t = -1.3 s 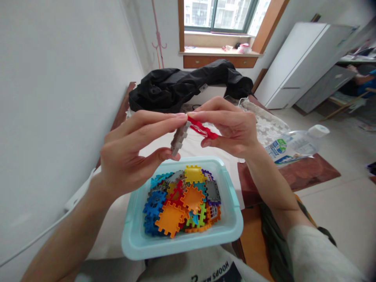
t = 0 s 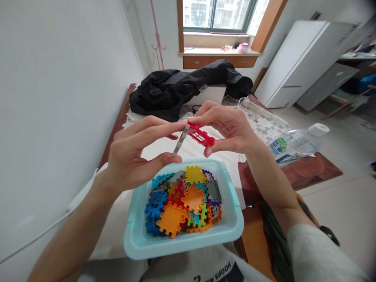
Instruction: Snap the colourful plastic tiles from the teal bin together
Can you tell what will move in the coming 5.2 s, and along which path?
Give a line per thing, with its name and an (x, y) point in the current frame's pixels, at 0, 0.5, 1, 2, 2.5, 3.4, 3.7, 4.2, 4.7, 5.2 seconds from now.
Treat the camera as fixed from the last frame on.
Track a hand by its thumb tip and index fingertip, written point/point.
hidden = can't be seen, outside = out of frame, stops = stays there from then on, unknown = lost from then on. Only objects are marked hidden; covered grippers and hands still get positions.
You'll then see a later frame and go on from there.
grey plastic tile: (181, 140) (180, 143) (178, 148) (171, 148) (173, 191) hidden hidden hidden hidden hidden
red window tile: (201, 136) (199, 139) (198, 144) (197, 144) (199, 191) (207, 167) (207, 167) hidden hidden hidden
teal plastic bin: (184, 210) (184, 210) (184, 210) (184, 210) (184, 210) (182, 164) (181, 152) (177, 135) (175, 128) (178, 128)
pile of colourful plastic tiles: (183, 201) (183, 201) (183, 201) (183, 201) (183, 201) (181, 161) (180, 149) (177, 151) stops
left hand: (182, 162)/(184, 125) (182, 173)/(182, 128) (181, 174)/(181, 130) (174, 160)/(185, 139) (174, 193)/(189, 185) (167, 138)/(169, 136) (165, 128)/(168, 123) (159, 124)/(167, 120) stops
right hand: (207, 164)/(187, 126) (210, 174)/(186, 126) (219, 181)/(190, 138) (201, 159)/(183, 137) (197, 184)/(190, 183) (195, 134)/(199, 135) (193, 122)/(193, 121) (195, 119)/(188, 118) (188, 123)/(184, 115) (164, 199)/(140, 212)

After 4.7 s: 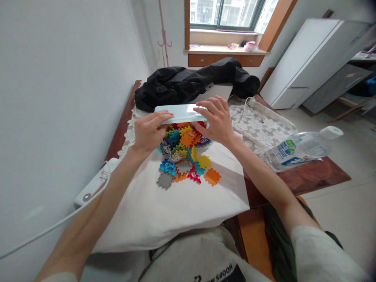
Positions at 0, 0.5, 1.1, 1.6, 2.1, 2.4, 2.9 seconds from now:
teal plastic bin: (183, 125) (186, 125) (186, 119) stops
pile of colourful plastic tiles: (184, 153) (185, 151) (186, 140) (187, 142) (187, 142) (186, 139) (185, 142)
left hand: (167, 122)/(175, 120) (166, 123)/(175, 118) (171, 127)/(177, 126) (169, 116)/(172, 124) (174, 129)/(163, 100) (171, 115)/(164, 106) (171, 115)/(168, 111)
right hand: (195, 122)/(192, 113) (170, 197)/(146, 208) (181, 156)/(165, 154) (183, 151)/(168, 153) (183, 159)/(173, 162) (182, 152)/(173, 162) (174, 145)/(166, 163)

